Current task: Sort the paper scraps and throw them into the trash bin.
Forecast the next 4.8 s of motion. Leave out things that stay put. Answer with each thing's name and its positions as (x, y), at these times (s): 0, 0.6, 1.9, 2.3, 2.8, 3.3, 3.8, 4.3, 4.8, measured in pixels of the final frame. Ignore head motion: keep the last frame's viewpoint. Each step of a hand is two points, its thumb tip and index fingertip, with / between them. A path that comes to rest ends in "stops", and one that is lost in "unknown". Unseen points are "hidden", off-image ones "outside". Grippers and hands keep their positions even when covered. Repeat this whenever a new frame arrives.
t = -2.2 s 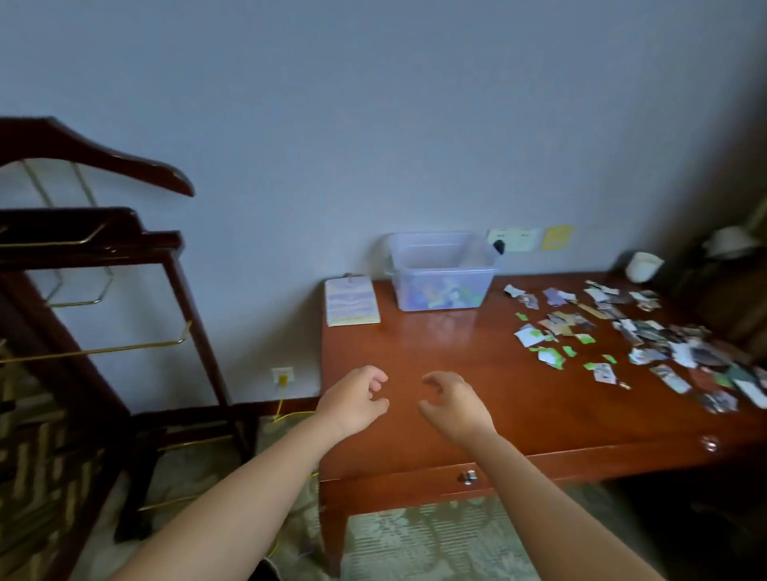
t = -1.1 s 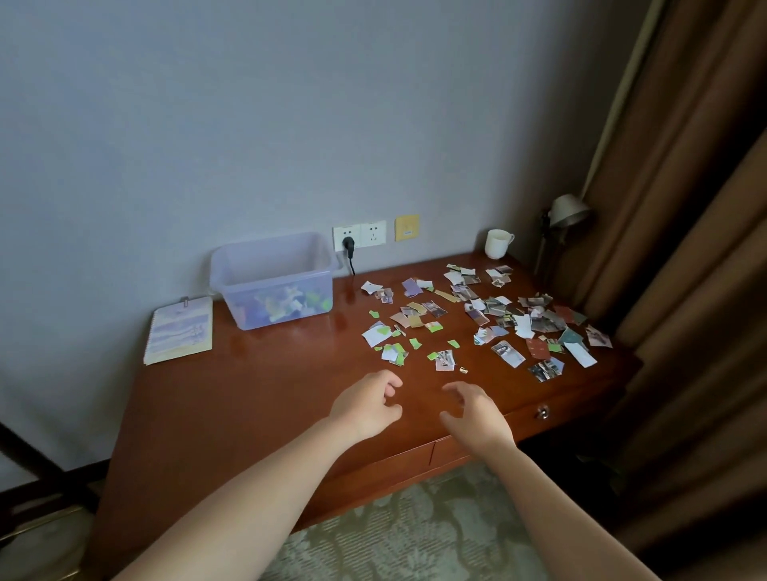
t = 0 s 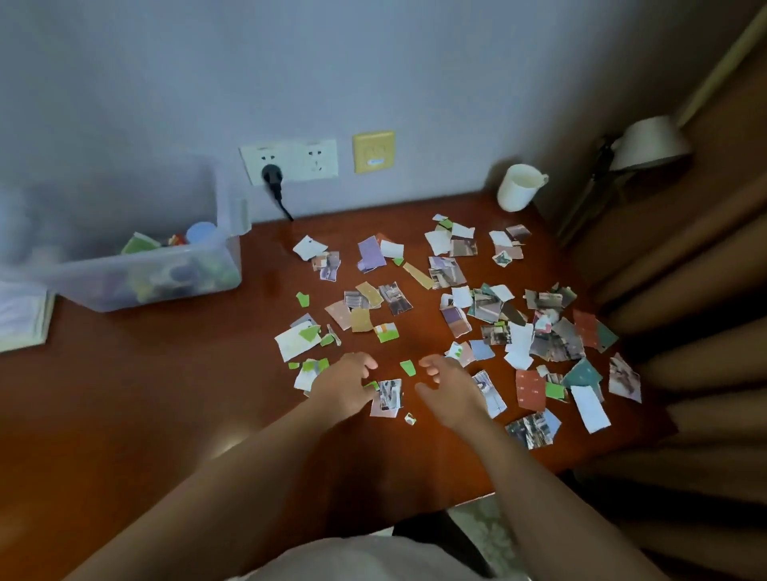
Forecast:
white and green paper scraps: (309, 375) (309, 375) (309, 375) (309, 375) (325, 377) stops
small green paper scraps: (407, 368) (409, 364) (387, 330) (387, 334) (373, 344) hidden hidden hidden hidden
left hand: (375, 384)/(377, 363) (374, 386)/(368, 372) (359, 350)/(350, 352) (359, 360)/(352, 361) (314, 364)/(321, 356) (294, 359)/(285, 351) (295, 362)/(291, 365) (288, 348)/(289, 351) (312, 365)/(305, 362)
right hand: (417, 379)/(419, 357) (408, 367)/(406, 354) (387, 330)/(388, 323) (384, 338)/(388, 324) (366, 343)/(350, 330) (328, 332)/(336, 323) (328, 329)/(335, 335) (330, 331)/(328, 329) (323, 338)/(329, 337)

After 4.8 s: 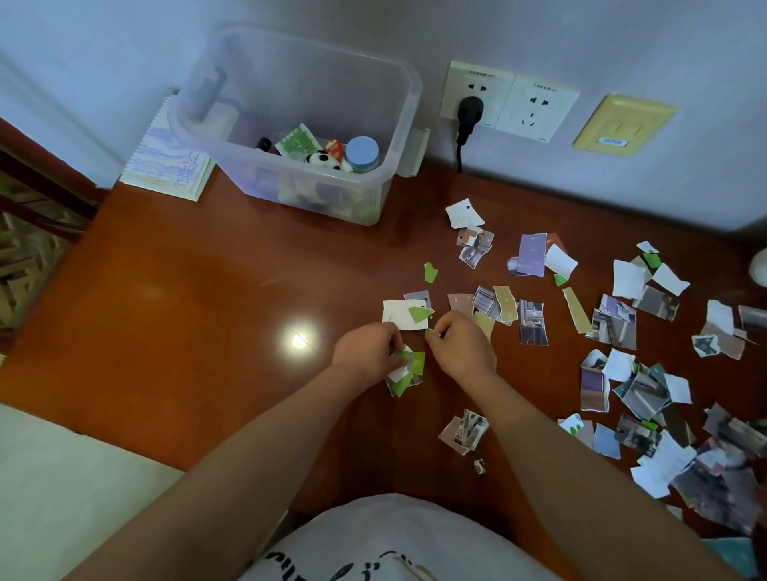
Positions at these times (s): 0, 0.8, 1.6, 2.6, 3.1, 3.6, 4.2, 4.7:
white and green paper scraps: (405, 370) (401, 362) (399, 346) (380, 300) (411, 308) (405, 310) (390, 305) (379, 317)
small green paper scraps: hidden (420, 363) (459, 364) (420, 312) (453, 321) (442, 310) (420, 303) (418, 314)
left hand: (405, 352)/(399, 344) (410, 386)/(391, 351) (404, 355)/(410, 339) (392, 258)/(402, 291) (416, 310)/(405, 296) (410, 317)/(391, 310) (393, 309)/(391, 291) (384, 322)/(384, 308)
right hand: (429, 328)/(435, 332) (413, 368)/(419, 360) (448, 325)/(451, 353) (415, 317)/(424, 314) (449, 315)/(444, 306) (426, 312)/(432, 299) (415, 309)/(431, 291) (412, 319)/(421, 321)

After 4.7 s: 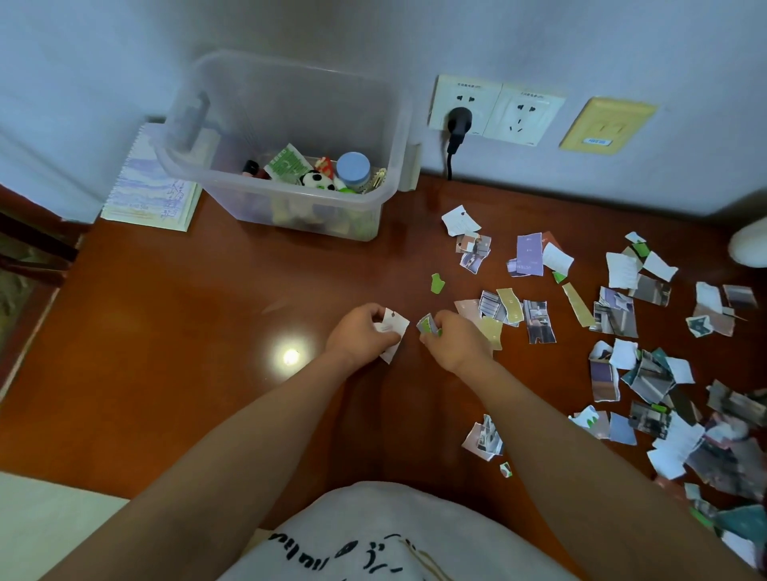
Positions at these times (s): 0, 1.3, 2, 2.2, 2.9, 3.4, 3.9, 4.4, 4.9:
white and green paper scraps: (391, 332) outside outside outside (20, 457) (84, 438) (29, 442) hidden hidden
small green paper scraps: (428, 325) (136, 575) outside outside (39, 430) (87, 426) (25, 432) hidden hidden
left hand: (396, 336)/(395, 322) outside outside outside (16, 450)/(17, 452) (80, 441)/(82, 438) (19, 453)/(27, 442) outside outside
right hand: (422, 330)/(431, 331) (156, 578)/(169, 578) outside outside (31, 432)/(49, 430) (86, 439)/(93, 431) (19, 442)/(34, 433) outside outside

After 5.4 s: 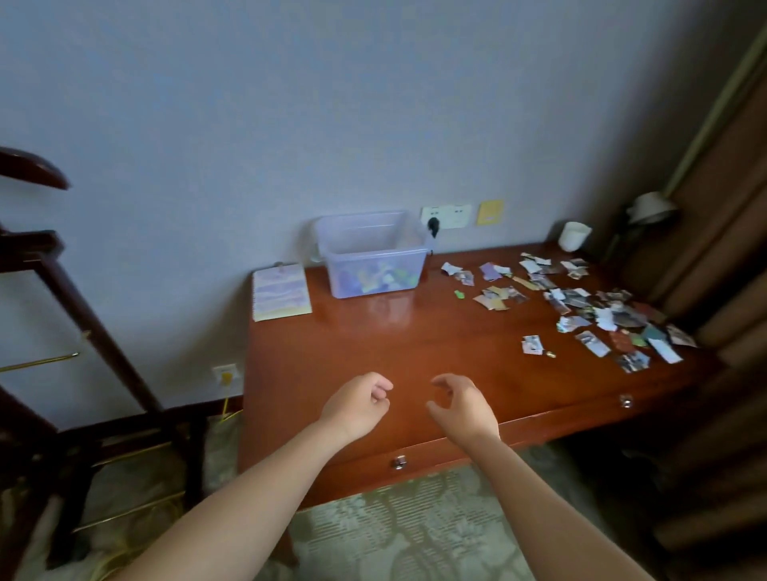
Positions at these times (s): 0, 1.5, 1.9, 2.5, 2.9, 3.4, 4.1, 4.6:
gray and pink photo scraps: (532, 345) (533, 339) (532, 345) (532, 350) (533, 349) (532, 352) (563, 342) (593, 340)
left hand: (386, 395)/(393, 385) (545, 342)/(532, 329) (539, 347)/(535, 334) (538, 348)/(522, 336) (540, 351)/(527, 337) (537, 352)/(525, 341) (566, 338)/(569, 334) (594, 341)/(592, 331)
right hand: (428, 399)/(431, 377) (552, 351)/(550, 344) (549, 351)/(545, 348) (567, 346)/(568, 339) (568, 345)/(566, 338) (564, 346)/(560, 340) (589, 333)/(586, 336) (632, 365)/(613, 347)

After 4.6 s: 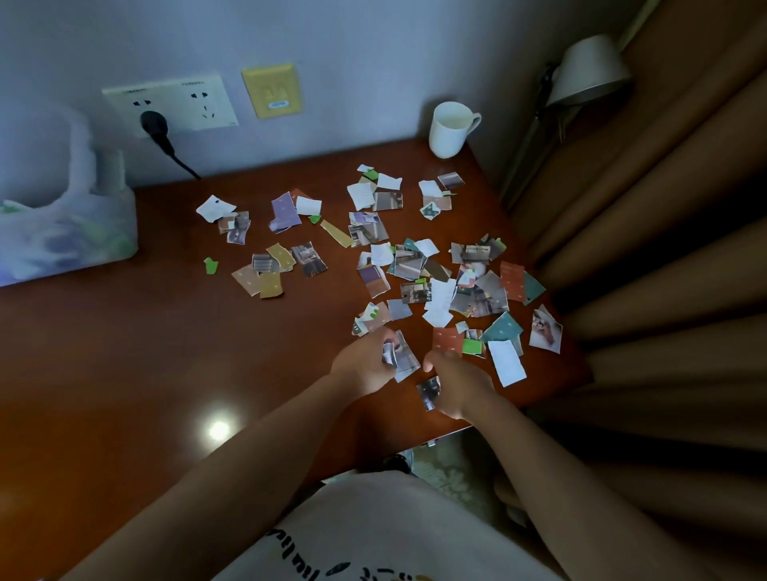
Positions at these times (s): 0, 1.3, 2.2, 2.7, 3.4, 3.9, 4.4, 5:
gray and pink photo scraps: (397, 356) (408, 357) (383, 311) (388, 315) (397, 301) (391, 305) (391, 314) (402, 315)
dark photo and red paper scraps: (430, 391) (439, 344) (414, 299) (413, 307) (430, 311) (428, 316) (429, 310) (430, 325)
left hand: (389, 365)/(398, 341) (398, 365)/(389, 346) (371, 321)/(358, 296) (378, 327)/(366, 302) (389, 318)/(386, 295) (378, 318)/(367, 297) (381, 335)/(374, 313) (394, 328)/(389, 310)
right hand: (439, 402)/(424, 367) (448, 348)/(438, 337) (418, 298)/(415, 282) (417, 303)/(411, 286) (433, 317)/(420, 289) (433, 317)/(428, 294) (435, 313)/(425, 299) (435, 335)/(426, 306)

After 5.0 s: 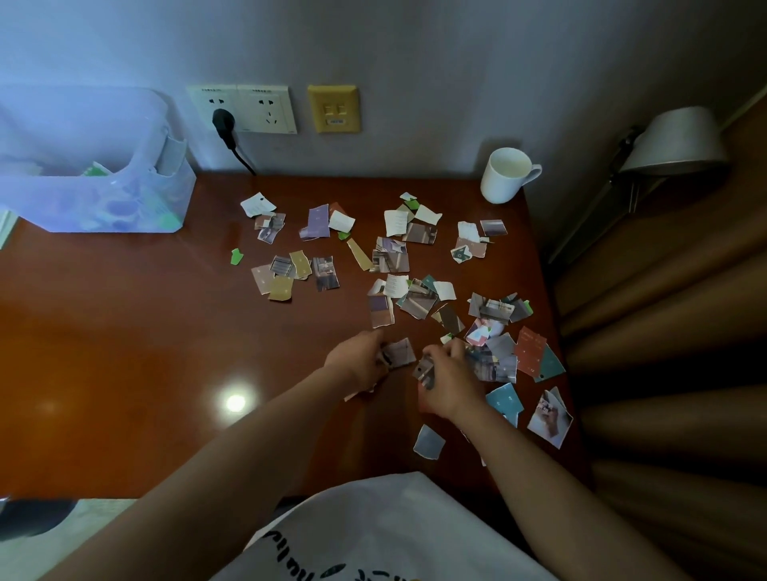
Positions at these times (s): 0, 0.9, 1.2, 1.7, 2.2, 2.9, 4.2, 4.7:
gray and pink photo scraps: (395, 355) (399, 357) (383, 351) (371, 381) (371, 382) (300, 354) outside outside
dark photo and red paper scraps: (424, 373) (425, 375) (423, 373) (422, 387) (420, 392) (338, 342) outside outside
left hand: (383, 365)/(385, 345) (386, 365)/(388, 351) (380, 357)/(376, 351) (364, 391)/(354, 380) (364, 390)/(356, 374) (295, 366)/(289, 361) outside outside
right hand: (424, 386)/(424, 352) (425, 382)/(425, 362) (423, 378)/(423, 359) (418, 400)/(420, 373) (418, 401)/(419, 376) (336, 350)/(334, 322) outside outside

